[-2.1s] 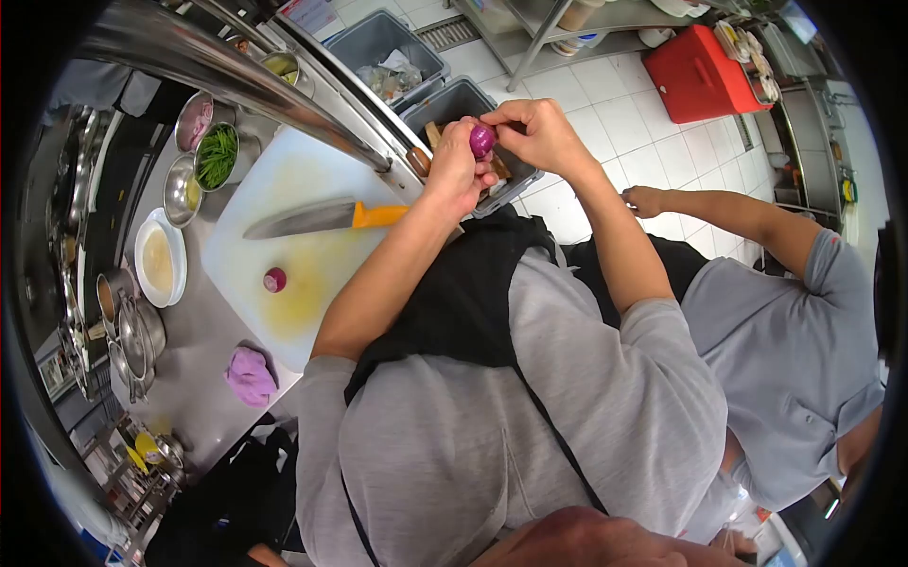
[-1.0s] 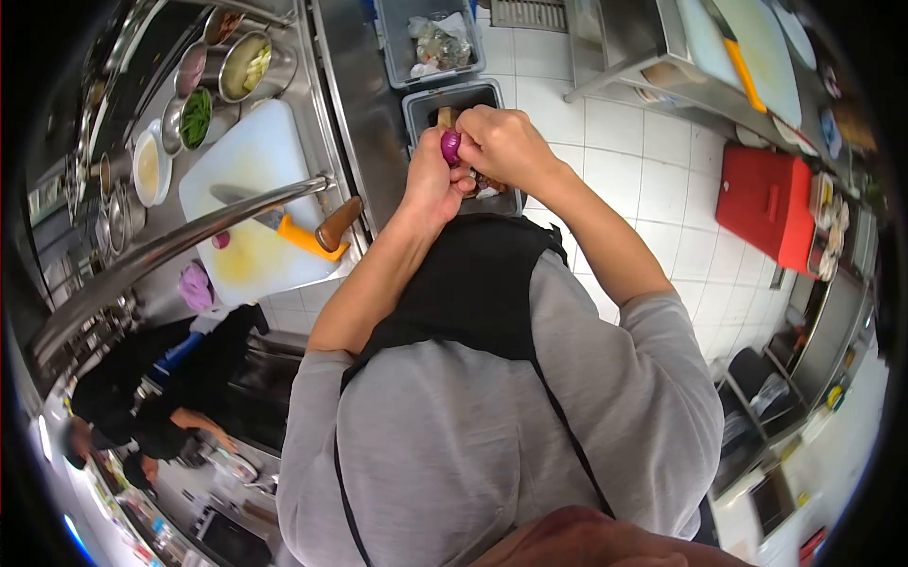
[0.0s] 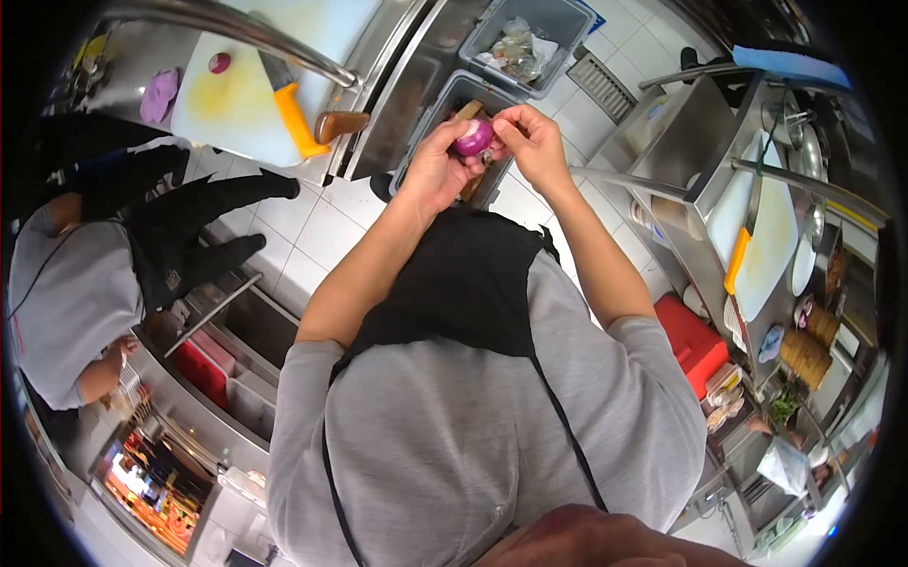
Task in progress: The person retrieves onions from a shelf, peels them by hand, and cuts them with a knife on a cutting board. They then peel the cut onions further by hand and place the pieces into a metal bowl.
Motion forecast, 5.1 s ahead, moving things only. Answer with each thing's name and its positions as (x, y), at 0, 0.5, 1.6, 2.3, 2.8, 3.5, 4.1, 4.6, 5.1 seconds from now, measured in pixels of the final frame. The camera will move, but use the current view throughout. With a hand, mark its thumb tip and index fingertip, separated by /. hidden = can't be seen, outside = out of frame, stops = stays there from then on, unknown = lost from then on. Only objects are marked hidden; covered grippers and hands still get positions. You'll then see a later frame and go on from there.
larger red onion: (474, 137) (464, 146) (445, 156) (452, 163) (453, 160) (457, 159) (450, 147) (452, 150) (453, 155)
left hand: (462, 120)/(475, 123) (446, 130)/(469, 137) (461, 167)/(452, 142) (450, 171)/(458, 143) (449, 171)/(460, 143) (449, 167)/(462, 143) (442, 150)/(444, 129) (456, 162)/(444, 132) (466, 168)/(455, 134)
right hand: (496, 124)/(492, 123) (481, 149)/(482, 140) (460, 151)/(458, 145) (466, 153)/(463, 150) (468, 152)/(464, 147) (473, 148)/(466, 143) (464, 152)/(465, 135) (463, 153)/(464, 139) (465, 144)/(462, 147)

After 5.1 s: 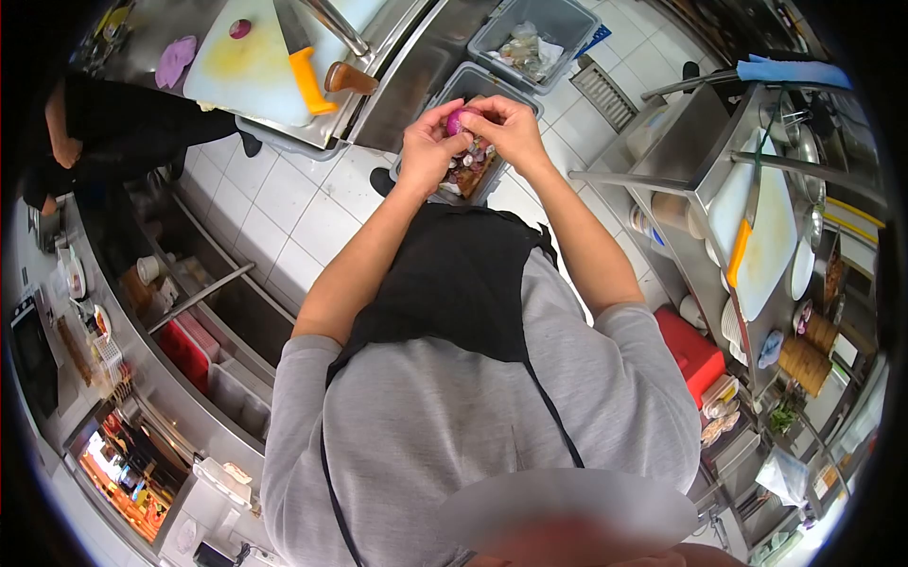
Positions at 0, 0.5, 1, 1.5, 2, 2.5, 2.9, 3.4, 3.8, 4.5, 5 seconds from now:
larger red onion: (458, 122) (463, 131) (464, 132) (465, 128) (459, 130) (460, 131) (462, 132) (462, 134) (442, 135) (438, 146) (455, 140)
left hand: (470, 134)/(462, 102) (467, 146)/(463, 117) (467, 144)/(467, 117) (464, 143)/(468, 117) (472, 146)/(465, 117) (471, 145)/(459, 118) (472, 139)/(460, 121) (450, 121)/(468, 120) (427, 119)/(452, 118) (423, 109)/(444, 127) (433, 104)/(459, 129)
right hand: (470, 111)/(468, 116) (479, 120)/(480, 117) (483, 124)/(478, 118) (483, 117)/(476, 118) (480, 121)/(474, 114) (482, 116)/(477, 122) (487, 120)/(483, 118) (480, 127)/(478, 122) (485, 133)/(481, 130) (473, 130)/(467, 125) (466, 135)/(466, 127)

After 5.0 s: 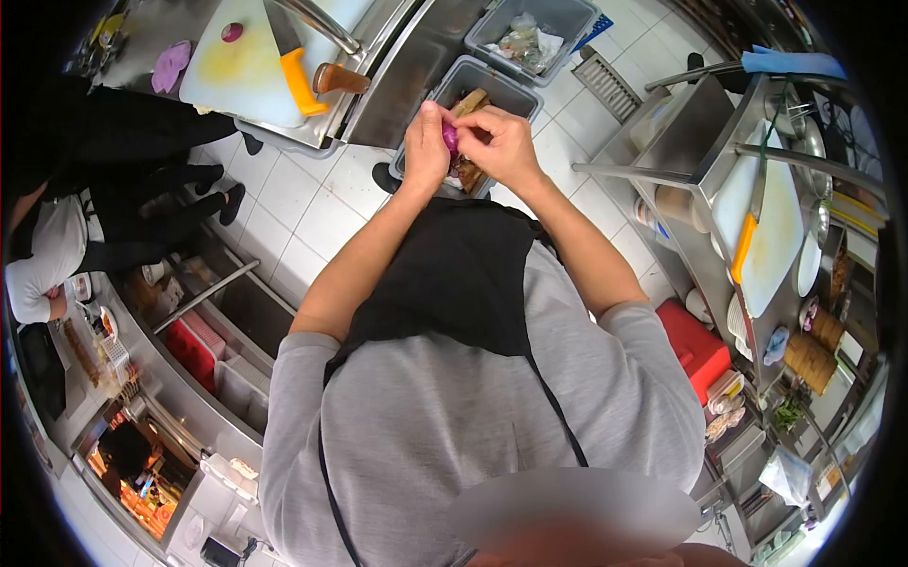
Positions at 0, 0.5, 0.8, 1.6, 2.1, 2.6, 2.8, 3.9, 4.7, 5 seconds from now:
larger red onion: (448, 136) (459, 127) (463, 129) (461, 142) (455, 140) (447, 151) (442, 160) (456, 156) stops
left hand: (424, 101)/(453, 125) (440, 92)/(453, 116) (441, 91)/(455, 114) (443, 102)/(472, 129) (443, 106)/(469, 126) (421, 112)/(461, 135) (419, 116)/(467, 144) (432, 110)/(454, 140) (424, 110)/(455, 141) (420, 112)/(457, 143)
right hand: (458, 132)/(459, 123) (471, 129)/(465, 124) (475, 129)/(468, 124) (483, 130)/(474, 127) (478, 125)/(478, 126) (466, 133)/(465, 135) (460, 142)/(459, 140) (468, 143)/(464, 139) stops

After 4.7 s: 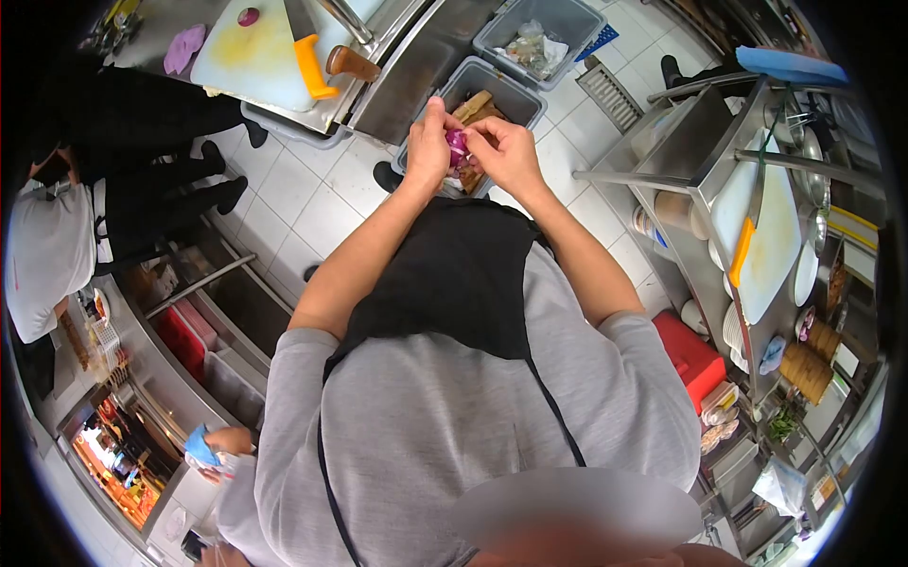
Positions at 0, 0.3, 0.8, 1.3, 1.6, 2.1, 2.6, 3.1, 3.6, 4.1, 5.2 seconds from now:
larger red onion: (457, 145) (454, 146) (448, 154) (290, 153) (279, 110) (268, 54) (256, 57) (261, 56) (257, 54) (262, 55) (268, 47)
yellow-handled knife: (302, 34) (302, 34) (302, 34) (302, 34) (289, 26) (297, 20) (281, 67) (277, 73) (273, 71) (268, 68) (291, 67)
left hand: (431, 100)/(460, 133) (427, 102)/(461, 134) (450, 127)/(462, 136) (264, 126)/(287, 141) (236, 66)/(252, 76) (247, 38)/(263, 43) (256, 64)/(246, 55) (261, 61)/(251, 48) (260, 60)/(251, 41) (256, 66)/(269, 43) (274, 54)/(262, 39)
right hand: (472, 134)/(464, 135) (472, 133)/(465, 135) (471, 124)/(472, 116) (400, 142)/(385, 139) (303, 88)/(290, 63) (278, 66)/(295, 36) (304, 110)/(290, 60) (308, 116)/(287, 68) (309, 113)/(284, 69) (308, 107)/(278, 62) (310, 110)/(303, 61)

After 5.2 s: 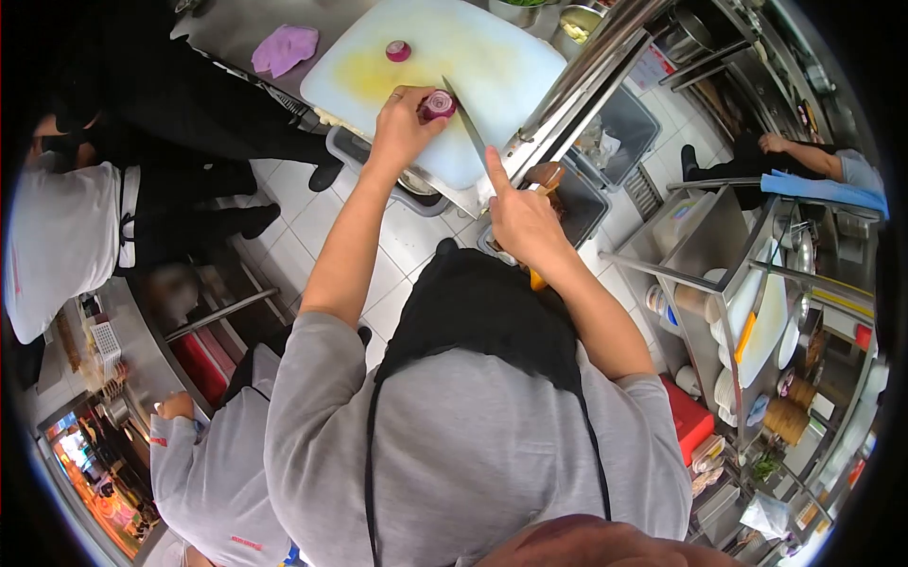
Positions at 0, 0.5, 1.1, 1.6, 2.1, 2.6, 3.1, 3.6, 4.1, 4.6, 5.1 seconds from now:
larger red onion: (438, 105) (439, 105) (438, 104) (434, 98) (456, 102) (462, 85) (468, 69) stops
smaller red onion: (397, 51) (397, 51) (397, 51) (397, 51) (397, 51) (397, 51) (420, 80) (421, 108) stops
yellow-handled knife: (480, 147) (471, 145) (464, 139) (453, 130) (499, 118) (532, 113) (494, 134) (461, 141) (456, 146) (454, 142) (467, 152)
left hand: (443, 116)/(431, 92) (440, 119)/(433, 92) (433, 117)/(430, 93) (432, 111)/(424, 89) (482, 117)/(436, 70) (490, 50)/(483, 34) (427, 89)/(420, 65) (420, 117)/(413, 101) (420, 117)/(413, 103) (411, 114)/(430, 93) (415, 113)/(426, 93)
right hand: (504, 207)/(502, 151) (498, 209)/(498, 153) (498, 209)/(493, 151) (475, 184)/(473, 132) (505, 174)/(526, 116) (536, 175)/(560, 113) (511, 195)/(519, 136) (495, 203)/(487, 148) (500, 208)/(483, 152) (510, 215)/(483, 151) (532, 234)/(509, 172)

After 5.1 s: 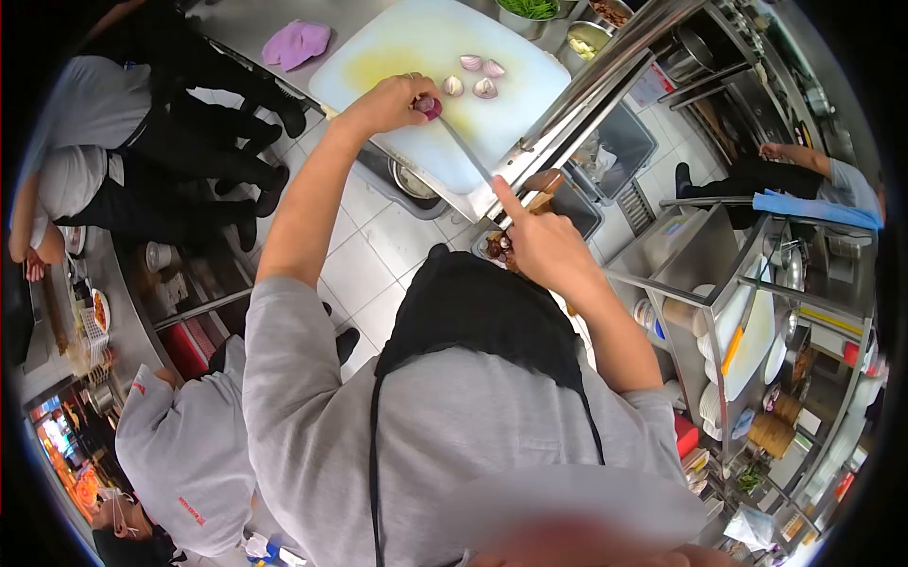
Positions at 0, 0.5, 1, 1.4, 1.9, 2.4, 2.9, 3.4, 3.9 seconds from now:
smaller red onion: (427, 106) (429, 109) (428, 111) (429, 110) (432, 107) (450, 113) hidden hidden hidden
yellow-handled knife: (471, 156) (472, 155) (468, 153) (462, 151) (456, 144) (633, 256) (606, 185) (584, 143) (591, 138)
left hand: (422, 116)/(434, 97) (438, 119)/(427, 96) (431, 121)/(425, 104) (428, 121)/(423, 104) (428, 122)/(420, 100) (476, 121)/(437, 72) (507, 94)/(488, 51) (488, 92)/(480, 60) (483, 83)/(475, 69)
right hand: (529, 239)/(510, 178) (500, 219)/(496, 166) (504, 217)/(497, 165) (501, 216)/(489, 159) (492, 208)/(481, 155) (642, 311)/(652, 252) (600, 188)/(617, 165) (584, 124)/(574, 129) (546, 71)/(537, 57)

